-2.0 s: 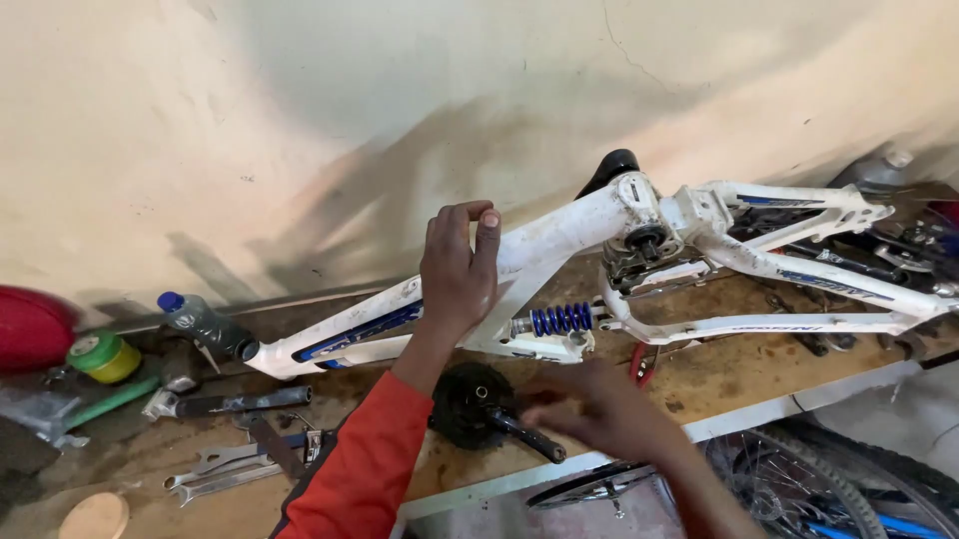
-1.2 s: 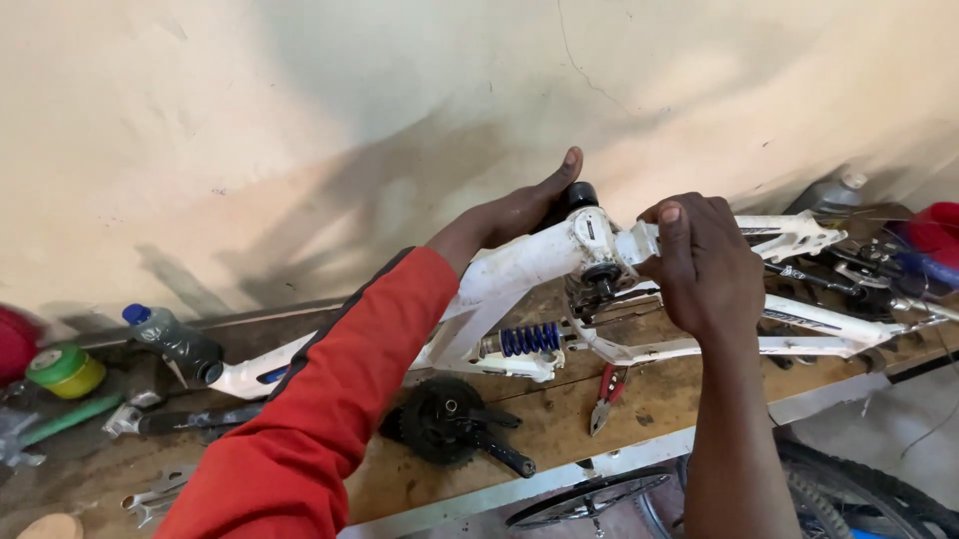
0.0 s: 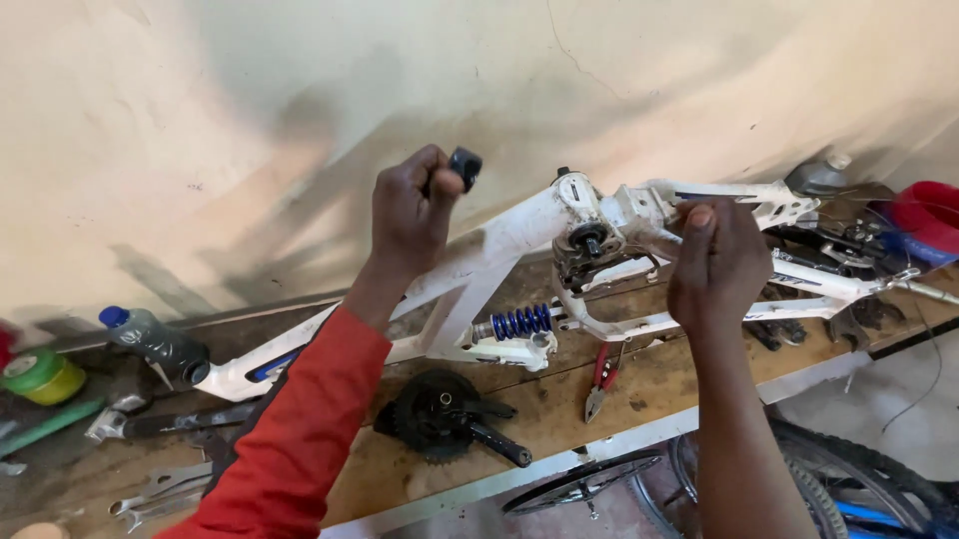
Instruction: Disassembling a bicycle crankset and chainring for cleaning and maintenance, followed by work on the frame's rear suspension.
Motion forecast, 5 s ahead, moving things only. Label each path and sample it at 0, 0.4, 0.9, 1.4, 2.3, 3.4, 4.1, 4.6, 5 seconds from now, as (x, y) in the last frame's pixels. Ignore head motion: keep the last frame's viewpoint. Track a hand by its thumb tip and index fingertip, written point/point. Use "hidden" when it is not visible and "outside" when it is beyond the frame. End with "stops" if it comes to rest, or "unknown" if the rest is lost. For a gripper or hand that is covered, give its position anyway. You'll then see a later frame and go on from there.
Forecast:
white bicycle frame: (524, 264) (524, 263) (504, 216) (498, 194) (487, 186) (469, 200) stops
black crank arm: (460, 169) (436, 261) (436, 222) (421, 202) (427, 352) (461, 407) (503, 383) (509, 387) (512, 381)
left hand: (452, 182)/(444, 198) (473, 296)/(450, 250) (453, 226)/(434, 197) (434, 201)/(411, 187) (465, 353)/(442, 360) (469, 364)/(486, 375) (465, 408)/(475, 412) (457, 445)/(459, 455) (497, 467)/(497, 482)
right hand: (708, 211)/(677, 216) (660, 248)/(687, 264) (616, 192)/(637, 191) (599, 158)/(616, 155) (589, 135)/(606, 135) (472, 442)/(485, 441) (506, 409)/(509, 426) (540, 391)/(536, 400) (478, 427)/(483, 404)

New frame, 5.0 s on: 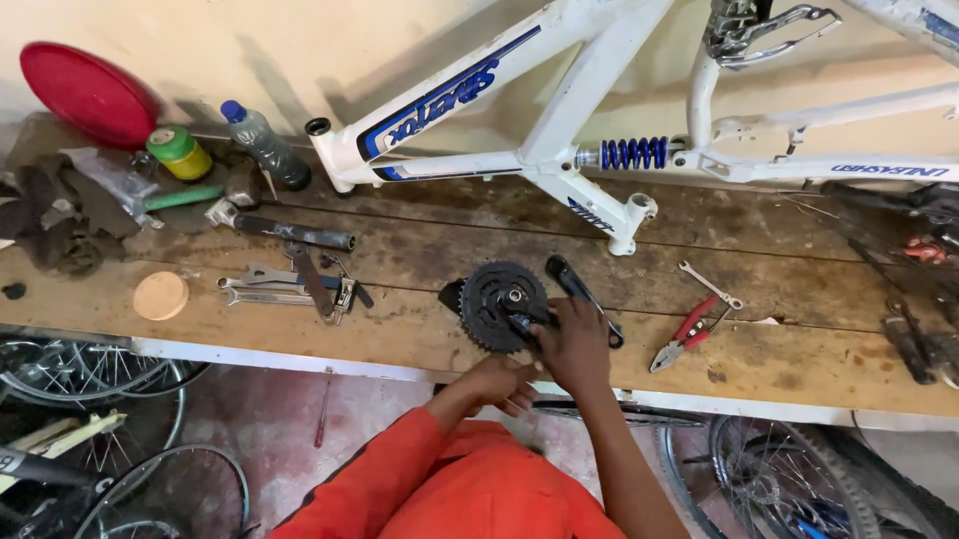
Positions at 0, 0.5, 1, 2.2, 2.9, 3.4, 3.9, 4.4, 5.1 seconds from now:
black crankset with chainrings: (505, 307) (499, 305) (512, 317) (552, 307) (531, 363) (439, 290) (470, 263) (471, 288) (452, 284)
left hand: (542, 370)/(537, 383) (559, 379)/(564, 370) (545, 370)/(546, 379) (556, 375)/(549, 381) (530, 392)/(528, 415) (513, 321)/(494, 301) (508, 300)/(520, 338) (476, 220)/(487, 265) (461, 215)/(465, 252)
right hand: (536, 328)/(549, 308) (527, 318)/(537, 321) (546, 344)/(542, 348) (548, 364)/(554, 310) (536, 385)/(535, 337) (516, 345)/(508, 324) (519, 355)/(518, 341) (507, 333)/(506, 307) (497, 298)/(486, 302)

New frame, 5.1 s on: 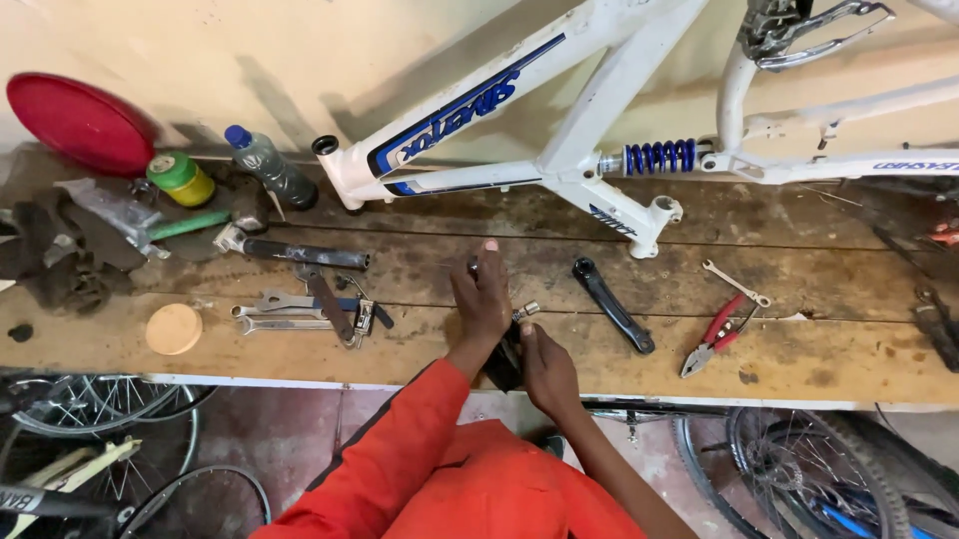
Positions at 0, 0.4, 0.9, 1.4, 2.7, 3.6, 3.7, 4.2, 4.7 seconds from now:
black crankset with chainrings: (506, 337) (493, 320) (504, 308) (503, 304) (492, 304) (484, 291) (493, 293) (487, 296) (489, 301)
left hand: (489, 242)/(496, 280) (458, 216)/(476, 250) (473, 194)/(489, 233) (451, 199)/(474, 225) (431, 200)/(450, 223) (410, 214)/(437, 233) (445, 193)/(466, 216) (423, 206)/(442, 220) (436, 201)/(452, 220)
right hand: (529, 322)/(514, 323) (500, 305)/(504, 326) (554, 294)/(532, 322) (559, 288)/(547, 311) (561, 262)/(535, 254) (536, 279)/(535, 317) (548, 272)/(547, 312) (591, 277)/(575, 302) (526, 295)/(546, 297)

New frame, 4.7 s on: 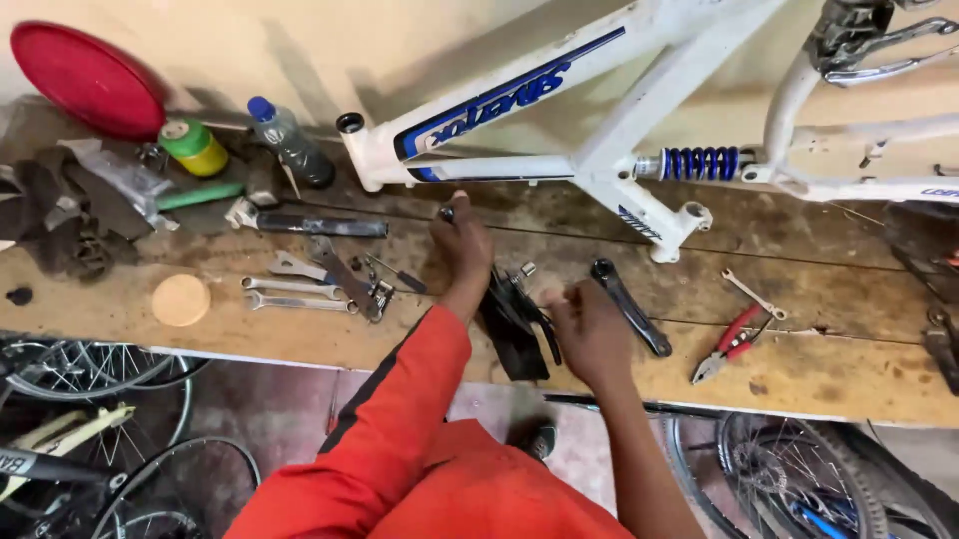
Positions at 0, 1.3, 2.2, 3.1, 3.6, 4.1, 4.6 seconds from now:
black crankset with chainrings: (509, 302) (531, 346) (502, 312) (523, 342) (534, 332) (530, 326) (518, 353)
left hand: (463, 196)/(477, 217) (519, 253)/(520, 290) (492, 221)/(478, 222) (507, 262)/(483, 278) (508, 255)/(490, 275) (522, 275)/(506, 281) (471, 325)/(483, 313)
right hand: (549, 300)/(569, 303) (547, 353)/(546, 326) (525, 314)/(528, 313) (562, 340)/(547, 332) (570, 333)/(557, 331) (561, 321)/(552, 336) (544, 344)/(556, 356)

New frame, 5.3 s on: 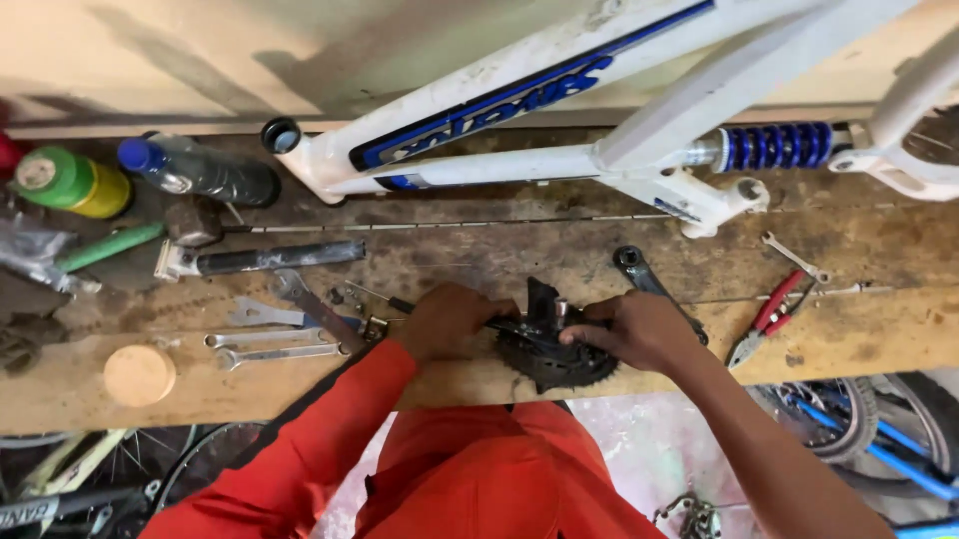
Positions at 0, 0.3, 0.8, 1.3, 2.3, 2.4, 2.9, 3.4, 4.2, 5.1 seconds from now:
black crankset with chainrings: (551, 350) (552, 339) (530, 342) (574, 362) (544, 332) (546, 332) (539, 352) (546, 345) stops
left hand: (500, 354)/(509, 315) (496, 342)/(513, 310) (465, 343)/(484, 313) (517, 358)/(515, 339) (493, 335)/(496, 313) (506, 336)/(497, 311) (496, 341)/(499, 315) (485, 333)/(497, 309) (493, 333)/(504, 303) (500, 327)/(491, 309)
right hand: (568, 335)/(589, 342) (561, 318)/(584, 326) (544, 321)/(554, 323) (603, 347)/(618, 356) (574, 307)/(565, 307) (572, 303)/(564, 309) (572, 340)/(574, 340) (577, 348)/(568, 326) (575, 339)/(601, 348) (589, 333)/(608, 339)

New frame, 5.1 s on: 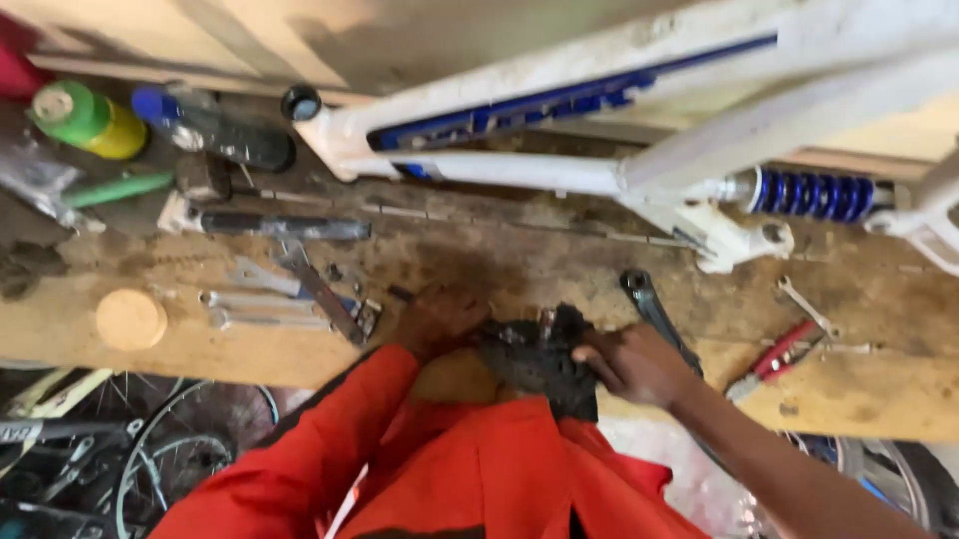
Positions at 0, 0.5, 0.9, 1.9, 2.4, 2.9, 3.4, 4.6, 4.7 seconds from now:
black crankset with chainrings: (533, 359) (529, 361) (534, 373) (537, 376) (538, 365) (538, 381) (540, 371) (536, 383) (539, 387)
left hand: (489, 329)/(482, 309) (475, 333)/(484, 312) (516, 342)/(538, 317) (555, 377)/(519, 340) (553, 366)/(528, 338) (555, 364)/(521, 348) (554, 350)/(518, 342) (556, 370)/(518, 352) (557, 372)/(517, 351)
right hand: (574, 353)/(593, 361) (565, 359)/(584, 363) (563, 360)/(577, 361) (555, 361)/(582, 371) (556, 359)/(584, 368) (564, 370)/(587, 371) (566, 360)/(590, 364) (556, 346)/(570, 348) (564, 352)/(573, 350)

